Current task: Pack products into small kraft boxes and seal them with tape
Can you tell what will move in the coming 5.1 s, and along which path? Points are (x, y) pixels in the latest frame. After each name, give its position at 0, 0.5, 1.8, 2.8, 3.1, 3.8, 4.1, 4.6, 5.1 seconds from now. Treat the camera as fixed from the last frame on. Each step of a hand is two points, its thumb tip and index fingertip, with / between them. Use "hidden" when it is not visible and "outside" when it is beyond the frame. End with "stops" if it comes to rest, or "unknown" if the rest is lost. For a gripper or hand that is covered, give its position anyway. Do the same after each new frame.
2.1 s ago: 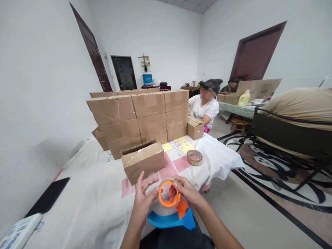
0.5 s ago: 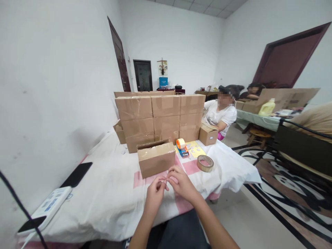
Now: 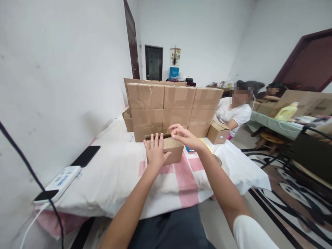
left hand: (169, 152)/(162, 136) (166, 155)/(164, 142) (167, 154)/(164, 143) (166, 153)/(164, 143) (166, 154)/(165, 143) (166, 154)/(166, 143) (166, 154)/(166, 144) (167, 155)/(166, 144) (167, 155)/(162, 145)
right hand: (172, 137)/(173, 140) (163, 138)/(162, 139) (164, 138)/(163, 140) (165, 139)/(164, 140) (166, 140)/(164, 140) (166, 140)/(164, 140) (166, 141)/(165, 141) (168, 137)/(167, 137) (166, 139)/(164, 135)

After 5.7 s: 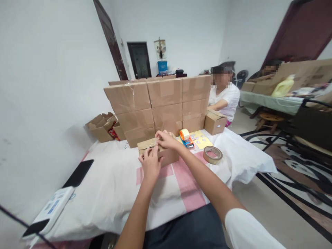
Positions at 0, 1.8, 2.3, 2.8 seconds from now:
small kraft box: (159, 152) (221, 131) (215, 123) (215, 124)
left hand: (160, 157)/(158, 147) (145, 163)/(147, 164) (138, 157)/(140, 161) (107, 138)/(94, 137)
right hand: (159, 142)/(156, 139) (221, 133)/(240, 131) (201, 119)/(210, 113) (112, 144)/(111, 137)

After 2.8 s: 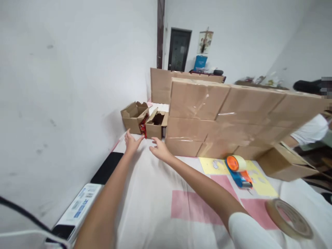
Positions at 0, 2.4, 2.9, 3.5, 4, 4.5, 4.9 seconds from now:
long kraft box with shiny taped flaps: (134, 117) hidden hidden (224, 230) (232, 221) (245, 232) (238, 227)
red snack packet: (144, 126) (159, 191) (194, 185) (267, 224) (228, 219) (235, 214) hidden
right hand: (149, 148)/(149, 138) (155, 189)/(149, 173) (192, 187)/(194, 176) (272, 217)/(261, 202) (223, 200)/(238, 205) (291, 215)/(255, 206) (275, 210)/(254, 182)

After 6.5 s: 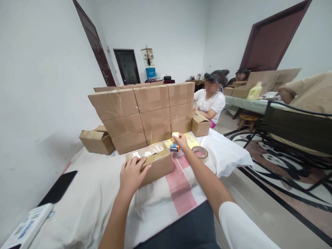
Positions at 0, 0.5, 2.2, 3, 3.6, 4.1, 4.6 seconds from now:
orange and blue tape dispenser: (175, 143) (183, 155) (185, 171) (195, 181) (192, 182) (191, 142) (176, 141)
left hand: (149, 165)/(147, 158) (153, 162)/(153, 158) (187, 194)/(185, 204) (199, 206)/(198, 212) (190, 201)/(187, 207) (148, 184)/(147, 181) (144, 179)/(139, 171)
right hand: (173, 135)/(175, 137) (181, 145)/(180, 145) (198, 156)/(191, 156) (207, 163)/(201, 163) unknown

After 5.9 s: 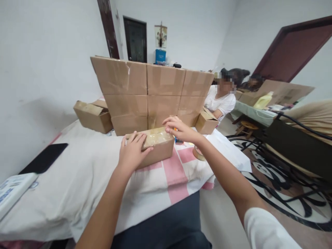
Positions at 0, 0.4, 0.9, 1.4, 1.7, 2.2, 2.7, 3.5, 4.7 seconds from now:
long kraft box with shiny taped flaps: (152, 147) (151, 147) (149, 147) (150, 146) (149, 146) (155, 149) (220, 131) (213, 131) (213, 131)
small kraft box with loose flaps: (94, 116) (94, 116) (94, 116) (94, 116) (94, 116) (94, 116) (94, 116) (94, 116) (92, 108)
left hand: (151, 146)/(147, 136) (149, 148)/(147, 135) (151, 148)/(154, 142) (152, 150)/(155, 144) (154, 151)/(157, 141) (156, 154)/(161, 141) (135, 137)/(138, 137) (100, 123)/(82, 118) unknown
right hand: (166, 129)/(166, 134) (151, 137)/(151, 139) (150, 136)/(153, 138) (159, 134)/(163, 129) (166, 137)/(167, 128) (172, 164)/(179, 140) (226, 144)/(245, 134) unknown

